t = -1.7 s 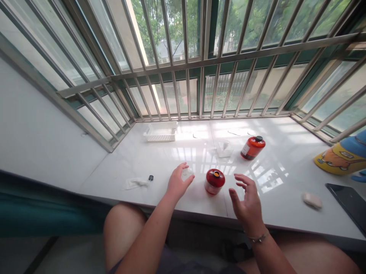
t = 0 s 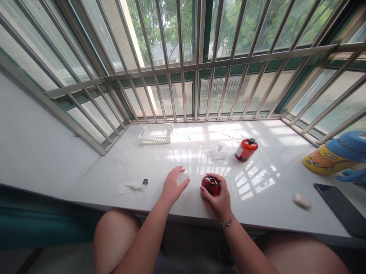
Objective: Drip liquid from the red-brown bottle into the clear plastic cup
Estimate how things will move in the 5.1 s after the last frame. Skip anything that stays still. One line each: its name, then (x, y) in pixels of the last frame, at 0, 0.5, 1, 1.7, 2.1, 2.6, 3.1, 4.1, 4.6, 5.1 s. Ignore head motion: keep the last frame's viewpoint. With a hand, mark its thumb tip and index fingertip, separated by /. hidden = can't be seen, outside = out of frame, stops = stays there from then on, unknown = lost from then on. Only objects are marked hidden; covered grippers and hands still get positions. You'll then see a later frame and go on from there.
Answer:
clear plastic cup: (182, 178) (180, 181) (180, 181) (185, 185) stops
black smartphone: (341, 208) (341, 208) (341, 208) (341, 208) (341, 208) (341, 208) (338, 200) (341, 207) (343, 209) (345, 211)
left hand: (187, 180)/(185, 172) (184, 181)/(177, 169) (158, 184)/(155, 177) (189, 190)/(184, 177) (188, 193)/(184, 180) (188, 191)/(184, 178) stops
right hand: (203, 187)/(210, 177) (204, 187)/(211, 177) (203, 187)/(211, 177) (203, 188)/(210, 176) (202, 189)/(211, 175) (278, 192)/(279, 183) (328, 205)/(359, 208) (355, 209)/outside unknown

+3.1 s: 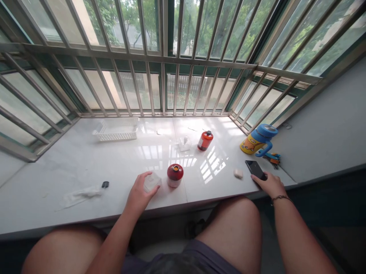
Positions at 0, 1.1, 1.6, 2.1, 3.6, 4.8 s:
black smartphone: (256, 170) (257, 175) (258, 176) stops
right hand: (252, 175)/(265, 173) (263, 174)/(271, 177) unknown

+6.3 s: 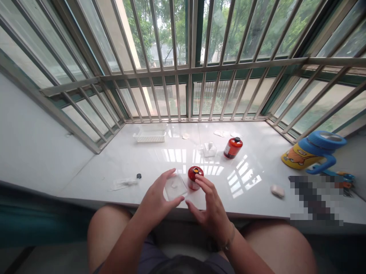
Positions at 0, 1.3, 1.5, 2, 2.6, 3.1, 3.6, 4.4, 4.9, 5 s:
open red-brown bottle: (195, 177) (198, 176) (193, 184) (187, 188) (189, 190) (189, 190) stops
clear plastic cup: (175, 188) (228, 193) (227, 192) (209, 190) (205, 187) (204, 185) (202, 183) stops
left hand: (180, 197)/(175, 171) (206, 186)/(197, 170) (198, 194)/(193, 175) (192, 199)/(186, 179) (193, 201)/(190, 181) (193, 201)/(189, 180) stops
right hand: (192, 199)/(198, 180) (217, 197)/(235, 180) (215, 197)/(233, 180) (205, 196)/(214, 176) (205, 194)/(208, 175) (206, 192)/(204, 174) (204, 189)/(200, 172) unknown

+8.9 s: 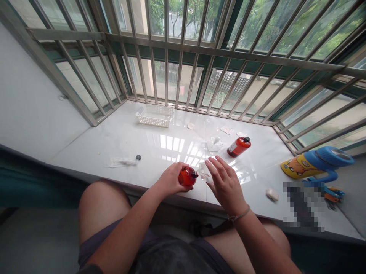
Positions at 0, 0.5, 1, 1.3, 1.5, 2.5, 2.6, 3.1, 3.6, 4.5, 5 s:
right hand: (210, 174)/(206, 161) (212, 174)/(204, 162) (212, 174)/(203, 161) (211, 173)/(202, 161) (210, 173)/(201, 162) (210, 172)/(199, 162) stops

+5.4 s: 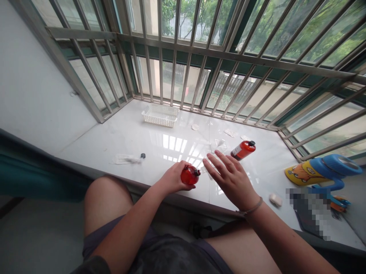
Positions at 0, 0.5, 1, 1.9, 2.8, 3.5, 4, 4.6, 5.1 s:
open red-brown bottle: (190, 175) (190, 175) (190, 175) (189, 175) (190, 175) (189, 174) (189, 174) (187, 174) (179, 161)
clear plastic cup: (206, 170) (206, 170) (206, 170) (205, 170) (205, 170) (204, 170) (203, 169) (206, 171) (230, 186)
left hand: (194, 189)/(192, 168) (194, 189)/(191, 167) (194, 189)/(191, 168) (194, 189)/(191, 168) (194, 189)/(191, 167) (194, 189)/(191, 167) (194, 189)/(191, 167) (193, 188)/(188, 167) (187, 172)/(179, 153)
right hand: (215, 171)/(202, 162) (215, 170)/(202, 163) (215, 170)/(201, 163) (212, 170)/(199, 163) (211, 170)/(197, 164) (210, 169)/(195, 164) (209, 169)/(194, 164) (208, 176)/(208, 160) (222, 188)/(239, 176)

